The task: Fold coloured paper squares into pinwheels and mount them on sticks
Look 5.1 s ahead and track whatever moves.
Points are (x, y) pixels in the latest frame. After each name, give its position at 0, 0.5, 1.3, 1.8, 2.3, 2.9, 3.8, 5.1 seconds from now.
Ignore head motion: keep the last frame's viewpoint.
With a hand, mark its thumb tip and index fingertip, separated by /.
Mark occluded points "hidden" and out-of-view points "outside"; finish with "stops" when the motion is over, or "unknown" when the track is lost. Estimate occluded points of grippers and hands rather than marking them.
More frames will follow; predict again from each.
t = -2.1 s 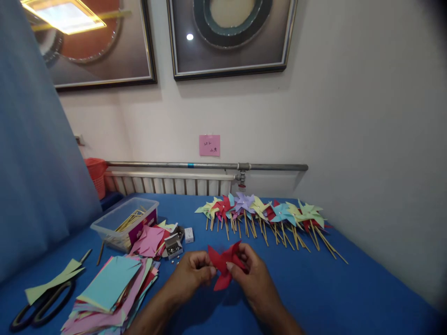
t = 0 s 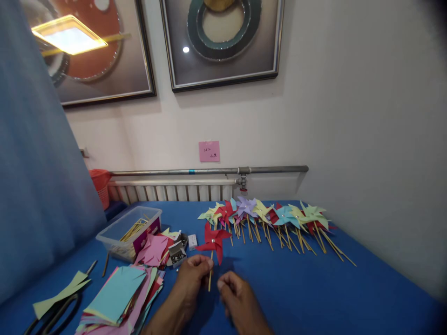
red paper pinwheel: (213, 241) (215, 242) (225, 236) (230, 235) (246, 228) (270, 211) (267, 213) (264, 227)
wooden stick: (210, 273) (216, 268) (227, 260) (233, 258) (247, 248) (273, 228) (270, 228) hidden
silver thumbtack: (213, 241) (215, 242) (225, 235) (230, 234) (246, 228) hidden hidden hidden
left hand: (215, 258)/(209, 267) (222, 261)/(216, 270) (222, 268)/(217, 278) (218, 286)/(222, 295) (217, 283)/(221, 292) (217, 286)/(223, 292) (218, 286)/(223, 293) (214, 276)/(217, 284)
right hand: (214, 276)/(220, 288) (210, 279)/(215, 291) (224, 272)/(227, 281) (235, 271)/(232, 276) (253, 259)/(249, 263) (276, 233)/(272, 237) (273, 234)/(273, 238) (270, 231)/(269, 222)

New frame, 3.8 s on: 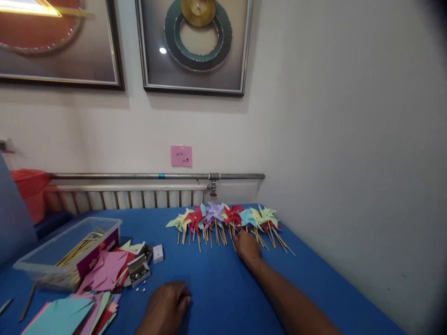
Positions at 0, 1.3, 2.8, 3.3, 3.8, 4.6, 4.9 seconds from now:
red paper pinwheel: (233, 216) (230, 229) (179, 307) (174, 315) (176, 314) (173, 307) (177, 305)
wooden stick: (234, 230) hidden hidden hidden hidden outside outside
silver thumbtack: hidden hidden (182, 293) (175, 305) (177, 307) (174, 298) (177, 297)
left hand: (183, 297)/(188, 303) (179, 287)/(182, 294) (178, 273)/(177, 275) (178, 289)/(175, 284) (178, 290)/(175, 285) (175, 285)/(172, 279) (179, 284)/(177, 275)
right hand: (236, 235)/(236, 239) (234, 233)/(233, 224) (195, 290)/(193, 292) (230, 229)/(227, 233) (233, 219)/(233, 223) outside (190, 274)/(192, 278)

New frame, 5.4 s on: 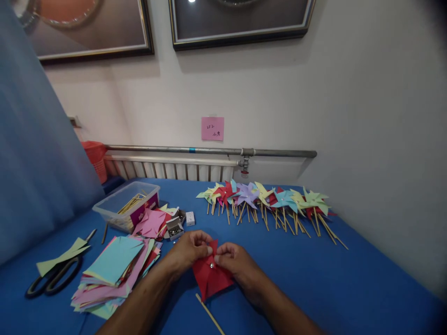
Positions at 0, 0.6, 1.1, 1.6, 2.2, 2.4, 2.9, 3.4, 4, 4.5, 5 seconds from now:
red paper pinwheel: (212, 273) (213, 264) (213, 270) (213, 269) (222, 259) (222, 260) (224, 261) (217, 255) (222, 248) (222, 248) (223, 252)
silver thumbtack: (212, 266) (213, 257) (213, 263) (214, 262) hidden hidden hidden hidden hidden hidden hidden
left hand: (217, 251)/(212, 244) (217, 250)/(212, 241) (215, 257)/(214, 245) (217, 255)/(214, 244) (212, 249)/(217, 253) (212, 252)/(219, 255) (209, 254)/(213, 257) (189, 250)/(194, 251) (209, 241)/(206, 249) (205, 243)/(211, 243) (208, 246)/(213, 250)

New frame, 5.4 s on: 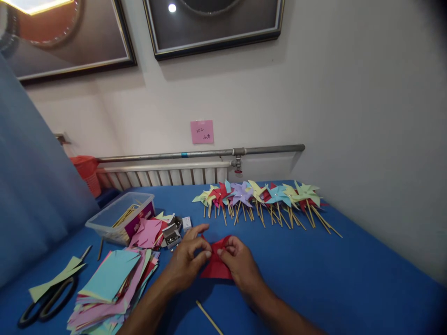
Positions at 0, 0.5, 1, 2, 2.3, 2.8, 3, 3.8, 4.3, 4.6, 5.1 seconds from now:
red paper pinwheel: (217, 260) (218, 263) (219, 262) (221, 252) (218, 250) (212, 259) (211, 271) (216, 244) (217, 249) (216, 250) (217, 253)
left hand: (208, 251)/(211, 257) (209, 250)/(212, 256) (207, 248)/(211, 254) (217, 253)/(214, 241) (217, 251)/(215, 243) (208, 258)/(209, 249) (210, 266)/(212, 255) (208, 238)/(206, 242) (206, 247)/(210, 247) (208, 247)/(212, 249) (210, 249)/(213, 255)
right hand: (214, 249)/(221, 248) (213, 253)/(222, 253) (212, 250)/(216, 249) (217, 246)/(222, 242) (214, 248)/(219, 243) (217, 239)/(217, 240) (213, 261)/(210, 242) (220, 240)/(222, 234) (219, 244)/(219, 240) (215, 247)/(218, 240) (212, 250)/(216, 243)

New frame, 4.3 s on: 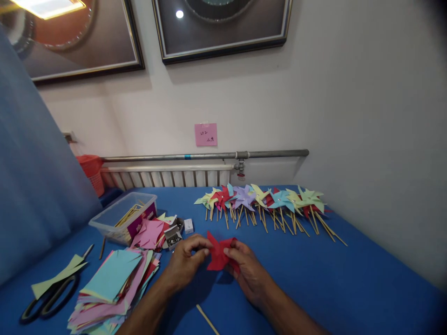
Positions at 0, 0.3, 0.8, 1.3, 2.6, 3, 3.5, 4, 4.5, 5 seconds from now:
left hand: (208, 250)/(212, 251) (210, 251)/(214, 253) (212, 253)/(215, 258) (212, 251)/(213, 257) (201, 239)/(200, 242) (185, 260)/(187, 265) (187, 259)/(188, 264) (188, 256)/(190, 262) (187, 261)/(190, 265) (192, 262)/(195, 266)
right hand: (221, 247)/(221, 244) (218, 250)/(220, 243) (214, 254)/(218, 247) (214, 255)/(216, 248) (219, 252)/(221, 244) (224, 247)/(227, 241) stops

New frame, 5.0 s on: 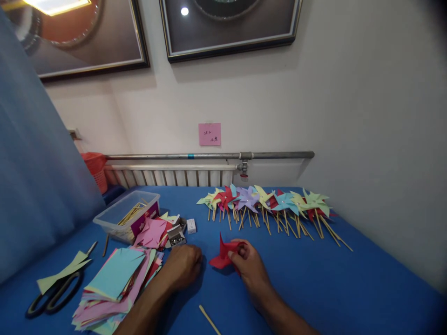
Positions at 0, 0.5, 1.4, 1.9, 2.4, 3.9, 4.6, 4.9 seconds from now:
left hand: (194, 262)/(197, 267) (217, 255)/(219, 261) (219, 256)/(220, 261) (219, 255)/(219, 260) (218, 255)/(219, 259) (215, 255)/(217, 260) (217, 247)/(212, 242) (222, 256)/(216, 242)

